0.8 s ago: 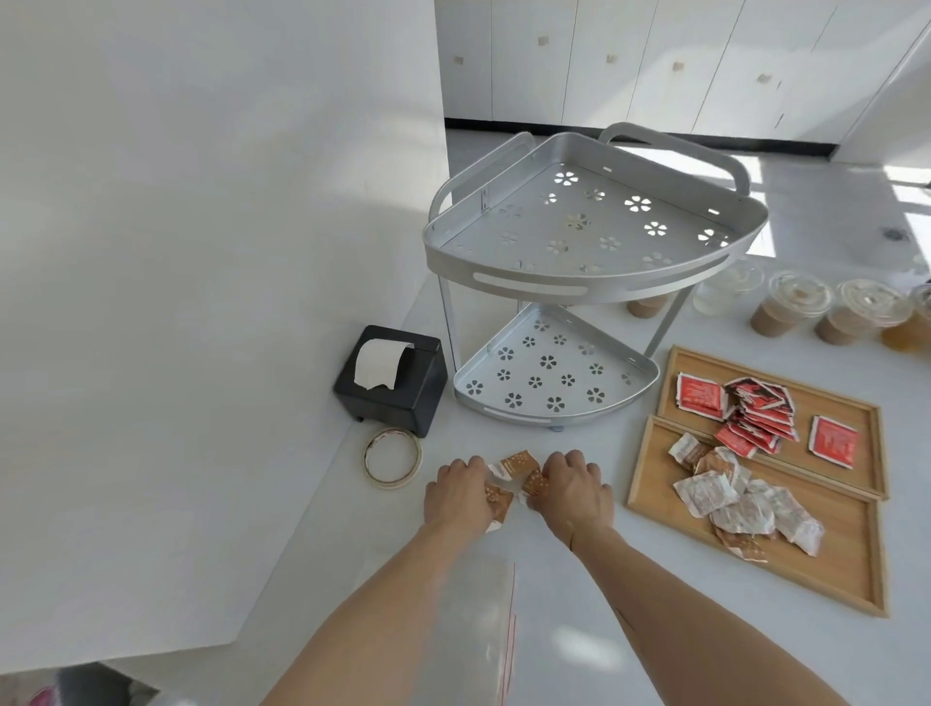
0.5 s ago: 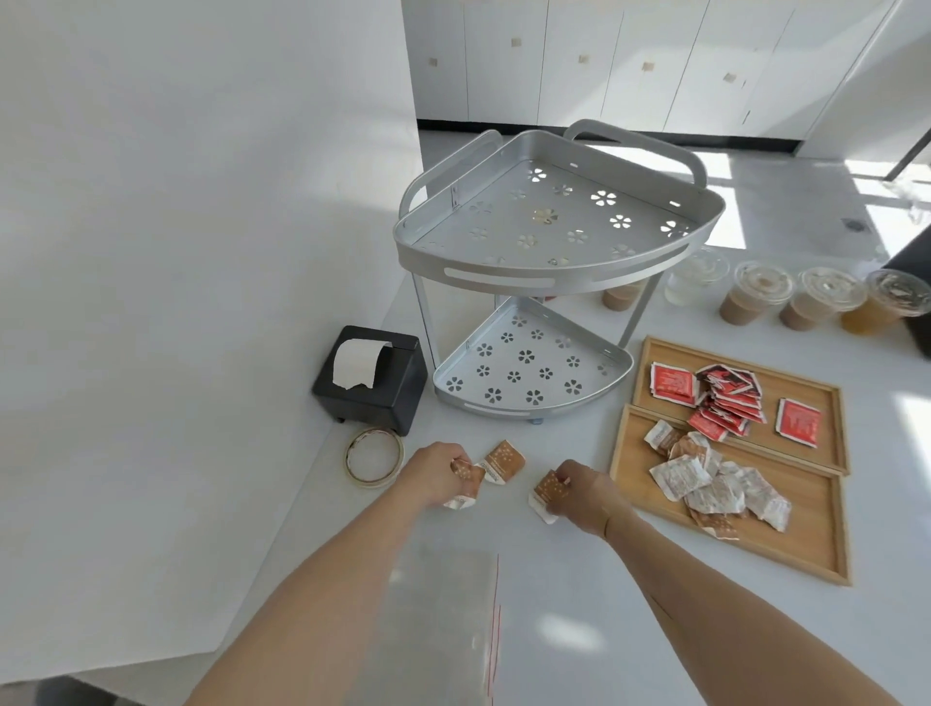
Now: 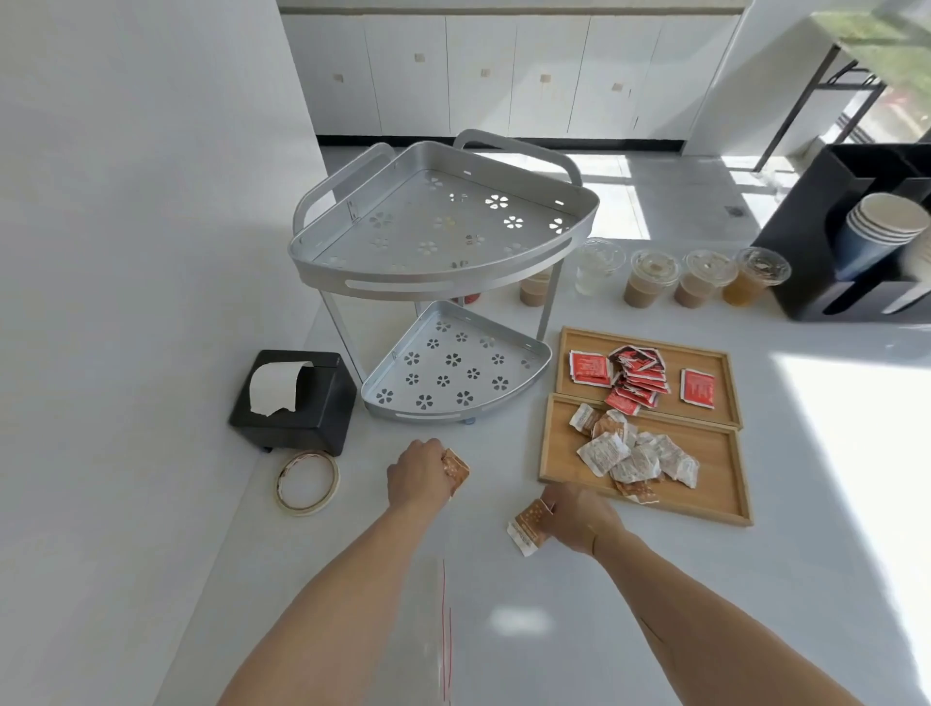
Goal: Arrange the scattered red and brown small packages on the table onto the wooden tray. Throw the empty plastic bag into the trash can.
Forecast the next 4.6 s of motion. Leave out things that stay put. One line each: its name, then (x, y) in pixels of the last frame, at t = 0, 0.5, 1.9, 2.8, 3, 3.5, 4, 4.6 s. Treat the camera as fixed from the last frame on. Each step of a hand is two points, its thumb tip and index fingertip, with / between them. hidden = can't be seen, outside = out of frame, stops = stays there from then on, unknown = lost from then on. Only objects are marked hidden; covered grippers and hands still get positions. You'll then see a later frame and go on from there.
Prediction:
brown and white packet: (454, 469) (525, 479) (583, 443) (573, 447) stops
brown and white packet: (531, 525) (620, 519) (704, 468) stops
clear zip plastic bag: (407, 640) (407, 640) (407, 640) (407, 640) (407, 640) (407, 640) (366, 661) (387, 658)
clear zip plastic bag: (416, 632) (416, 632) (416, 632) (416, 632) (416, 632) (416, 632) (385, 613) (422, 548)
left hand: (444, 478)/(441, 460) (513, 473)/(532, 457) (585, 445)/(567, 411) (379, 605)/(360, 559) (321, 646)/(302, 597) outside/(244, 692) outside/(278, 692) outside
right hand: (549, 515)/(543, 508) (636, 510)/(629, 500) (724, 452)/(719, 430) (533, 528)/(529, 495) (475, 561)/(473, 519) (402, 614)/(415, 555) (436, 572)/(422, 551) (485, 518)/(472, 525)

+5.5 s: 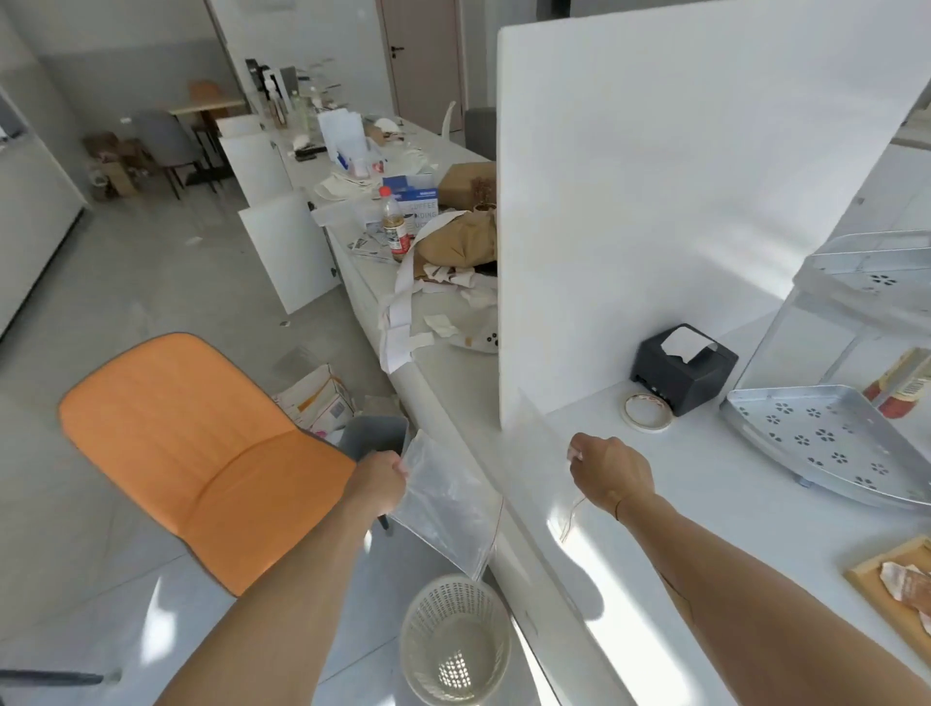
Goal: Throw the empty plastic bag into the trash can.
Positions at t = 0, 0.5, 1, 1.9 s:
clear zip plastic bag: (447, 505) (346, 566) (366, 625) (439, 657)
clear zip plastic bag: (541, 466) (448, 527) (464, 601) (477, 644)
left hand: (390, 472)/(395, 484) (320, 549)/(321, 548) (356, 621)/(350, 618) (433, 661)/(429, 653)
right hand: (586, 459)/(566, 457) (481, 502)/(474, 503) (487, 574)/(484, 580) (485, 636)/(482, 632)

